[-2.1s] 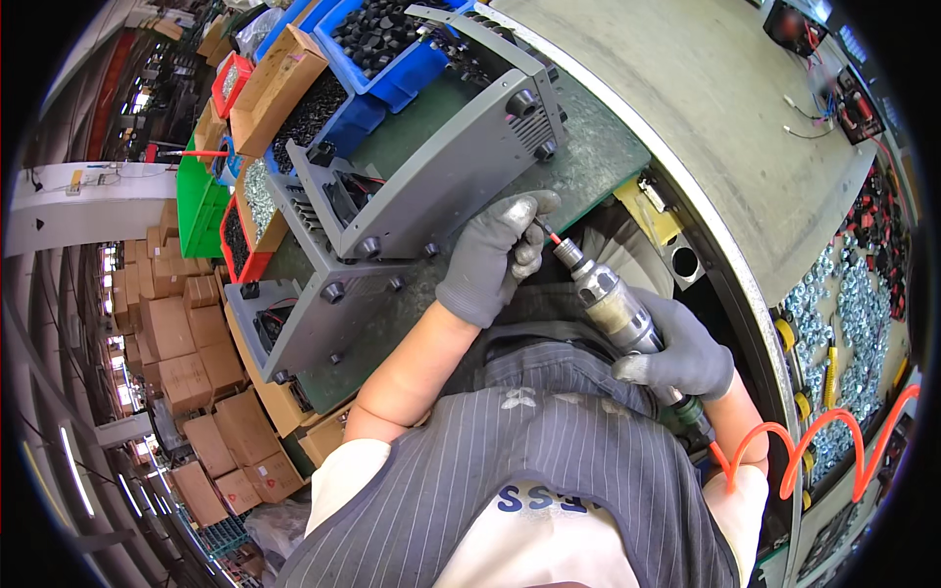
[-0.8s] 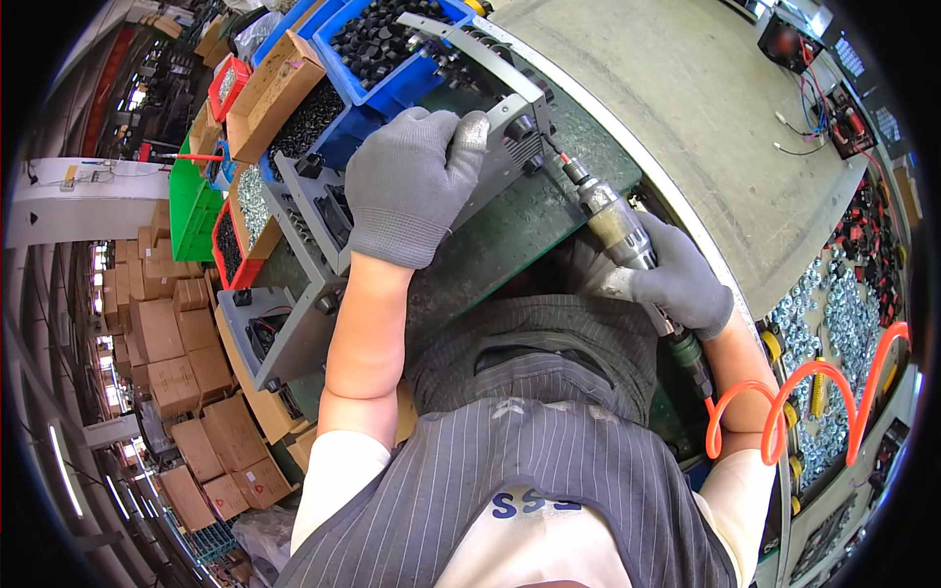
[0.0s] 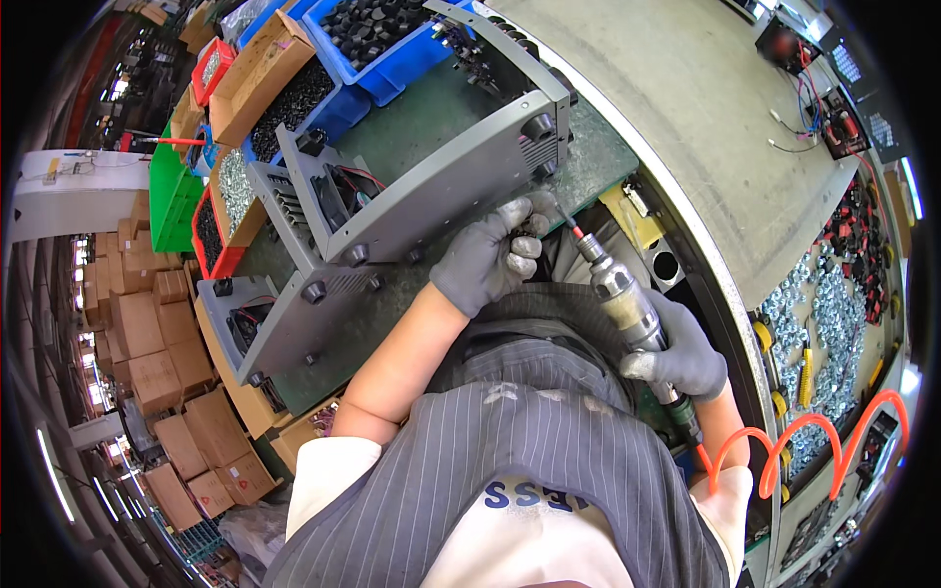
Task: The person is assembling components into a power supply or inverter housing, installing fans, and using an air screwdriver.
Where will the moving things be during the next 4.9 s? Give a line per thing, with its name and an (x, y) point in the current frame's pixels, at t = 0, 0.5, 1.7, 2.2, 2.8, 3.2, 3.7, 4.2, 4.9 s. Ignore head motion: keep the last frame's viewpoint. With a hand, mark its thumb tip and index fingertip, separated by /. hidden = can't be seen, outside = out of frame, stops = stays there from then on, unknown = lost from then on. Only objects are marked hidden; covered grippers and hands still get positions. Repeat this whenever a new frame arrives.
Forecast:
pneumatic screwdriver: (629, 315) (613, 329) (625, 332) (641, 306) (657, 265) (653, 260) (624, 327) (616, 348) (625, 339)
gray metal inverter housing: (434, 147) (434, 147) (434, 147) (434, 147) (452, 141) (445, 152) stops
left hand: (521, 208)/(549, 204) (506, 207)/(528, 194) (533, 206)/(558, 220) (563, 204)/(572, 213) (518, 103)/(482, 112) (520, 127)/(503, 122) (511, 206)/(540, 214) (498, 197)/(509, 246) (542, 202)/(539, 240)
right hand: (627, 373)/(618, 299) (606, 390)/(596, 311) (624, 388)/(606, 311) (640, 363)/(622, 284) (659, 310)/(631, 253) (643, 316)/(633, 250) (617, 383)/(610, 306) (612, 409)/(598, 325) (624, 391)/(607, 311)

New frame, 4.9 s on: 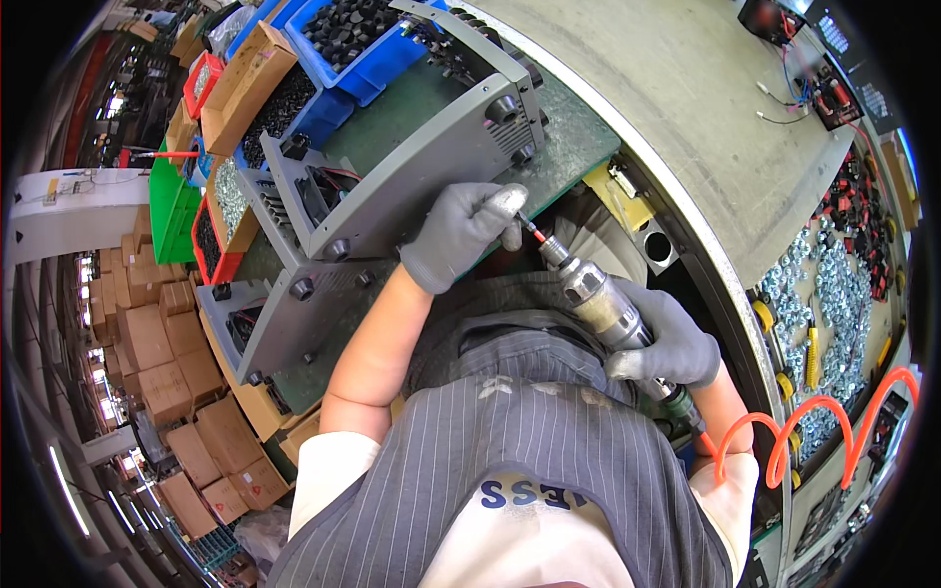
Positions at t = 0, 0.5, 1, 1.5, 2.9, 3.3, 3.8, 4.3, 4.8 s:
pneumatic screwdriver: (612, 322) (617, 244) (607, 236) (617, 264) (485, 370) (455, 341) (463, 324) (454, 319) (490, 333)
gray metal inverter housing: (409, 143) (409, 143) (420, 136) (431, 116) (426, 125) stops
left hand: (517, 187)/(519, 226) (475, 135)/(425, 116) (463, 159)/(434, 151) (501, 81)/(460, 65) (363, 296)/(397, 295) (309, 324)/(292, 310) (332, 283)/(297, 283) (328, 283)/(299, 274) (391, 286)/(413, 274)
right hand: (612, 375)/(593, 295) (612, 282)/(600, 230) (598, 263)/(598, 223) (607, 302)/(602, 245) (483, 416)/(478, 360) (450, 382)/(450, 330) (459, 362)/(456, 313) (442, 354)/(445, 302) (481, 378)/(482, 319)

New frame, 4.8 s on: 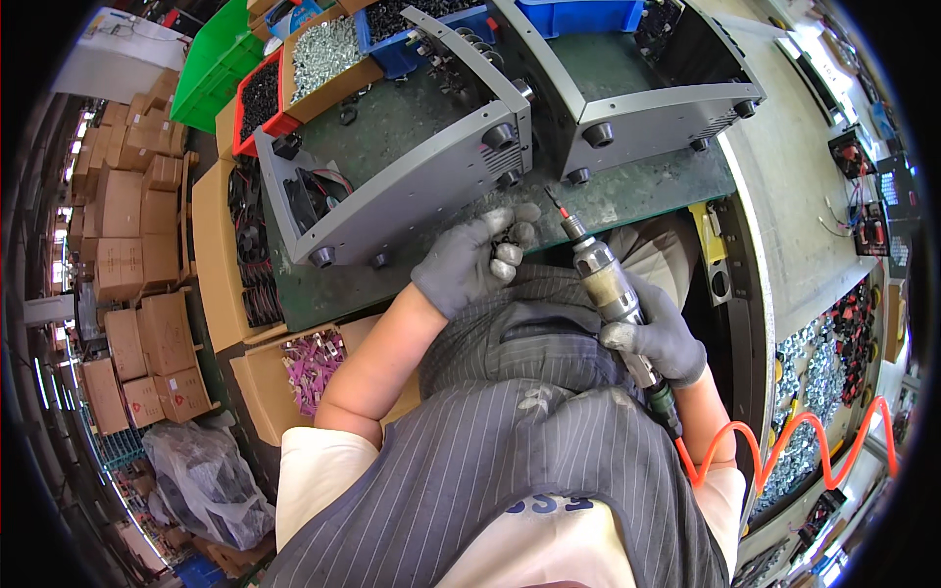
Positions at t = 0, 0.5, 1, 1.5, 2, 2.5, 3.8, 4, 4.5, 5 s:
pneumatic screwdriver: (616, 300) (603, 324) (597, 330) (619, 275) (615, 268) (606, 268) (610, 324) (612, 326) (594, 274) (586, 262)
left hand: (506, 218)/(533, 215) (491, 199)/(520, 203) (496, 210)/(525, 217) (499, 215)/(528, 207) (418, 159)/(437, 142) (446, 132)/(444, 131) (516, 195)/(552, 210) (530, 203)/(553, 214) (467, 187)/(445, 134) (432, 199)/(431, 176)
right hand: (607, 340)/(597, 285) (599, 382)/(585, 317) (598, 382)/(576, 323) (609, 329)/(591, 256) (621, 317)/(590, 250) (604, 306)/(583, 246) (613, 371)/(598, 327) (617, 371)/(597, 324) (583, 304)/(579, 270) (574, 293)/(572, 259)

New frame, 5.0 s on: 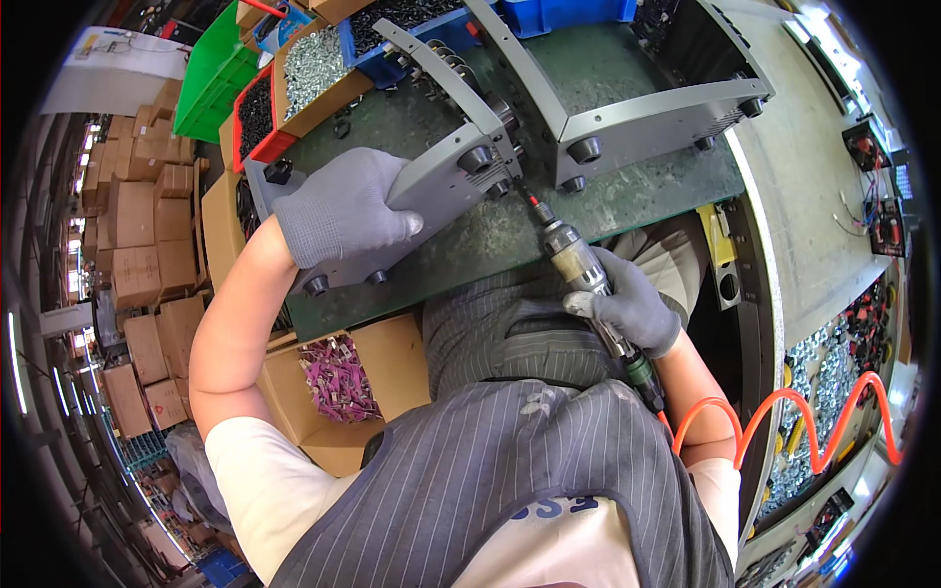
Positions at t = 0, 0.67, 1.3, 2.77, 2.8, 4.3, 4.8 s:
pneumatic screwdriver: (582, 275) (589, 293) (755, 396) (766, 295) stops
gray metal inverter housing: (632, 91) (632, 91) (632, 91) (854, 205) (852, 201) hidden hidden
gray metal inverter housing: (397, 184) (386, 178) (386, 178) (685, 21) (699, 20) hidden hidden
left hand: (418, 223)/(419, 195) (228, 80)/(247, 84) (236, 109)/(243, 102) outside outside (585, 71)/(592, 45) (785, 153)/(797, 125)
right hand: (571, 306)/(572, 268) (588, 336)/(586, 280) (742, 367)/(737, 372) (882, 235)/(875, 229) (878, 244)/(875, 241) (805, 228)/(820, 220) (797, 229)/(806, 220)

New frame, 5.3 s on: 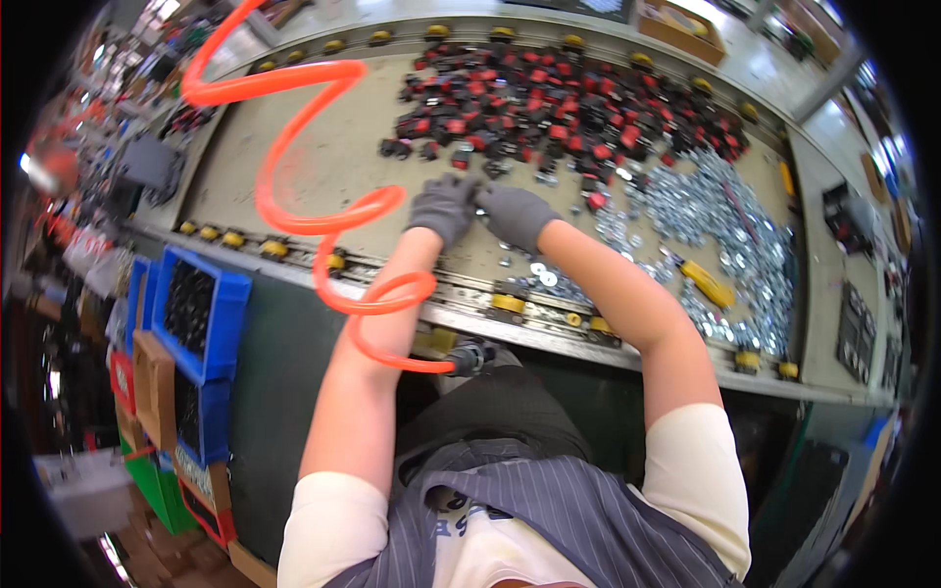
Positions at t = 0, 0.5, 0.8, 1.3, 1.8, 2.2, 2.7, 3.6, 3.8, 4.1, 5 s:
gray conveyor pallet board: (845, 279) (844, 299) (847, 283) (813, 277) (655, 271) (533, 212) (393, 200) (438, 198) stops
red and black rocker switches: (462, 182) (386, 239) (344, 274) (274, 339) (273, 341) (232, 449) (245, 519) (246, 509) stops
purple-sleeved metal connector strip: hidden hidden hidden hidden hidden hidden hidden (135, 403) (135, 403) (135, 403) (114, 369)
left hand: (471, 204)/(475, 178) (384, 233)/(393, 208) (292, 301)/(286, 278) (279, 336)/(263, 317) (282, 343)/(269, 326) (240, 445)/(222, 434) (252, 515)/(235, 508) (169, 397)/(153, 383) (183, 397)/(166, 381) (174, 393)/(170, 388) (129, 357)/(133, 352)
right hand: (488, 214)/(487, 199) (802, 269)/(801, 271) (810, 321)/(816, 315) (743, 294)/(753, 286) (729, 291)/(723, 273) (694, 258)/(697, 243) (550, 206)/(553, 193) (623, 232)/(627, 214) (638, 239)/(643, 218) (656, 240)/(657, 225) (674, 206)/(663, 193)

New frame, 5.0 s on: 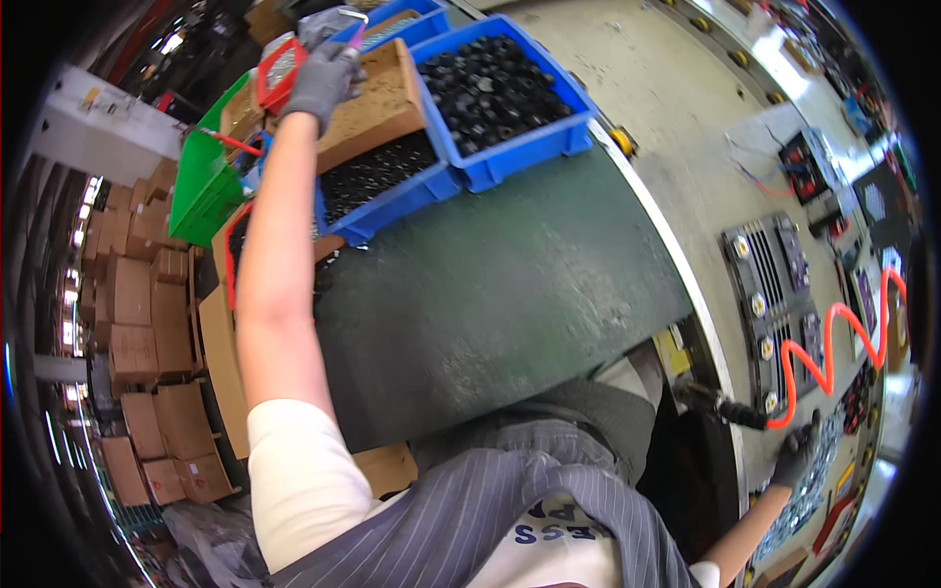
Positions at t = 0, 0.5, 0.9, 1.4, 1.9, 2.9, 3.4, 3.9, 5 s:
purple-sleeved metal connector strip: (354, 35) (735, 242) hidden hidden hidden (779, 262) (784, 257) hidden hidden
shallow cardboard tray: (365, 106) (365, 106) (365, 106) (365, 106) (365, 106) (365, 106) (335, 113) hidden hidden
left hand: (362, 50)/(364, 51) (721, 220)/(729, 202) (773, 276)/(775, 267) (770, 267)/(775, 254) (773, 272)/(783, 261) (559, 142)/(558, 91) (316, 171)/(320, 159) (201, 323)/(180, 308) (354, 470)/(340, 474)
right hand: (818, 425)/(817, 410) (811, 349)/(810, 328) (775, 301)/(771, 278) (768, 298)/(760, 276) (761, 300)/(766, 282) (761, 290)/(769, 284) (815, 352)/(815, 342) (791, 395)/(796, 388) (753, 367)/(776, 346)

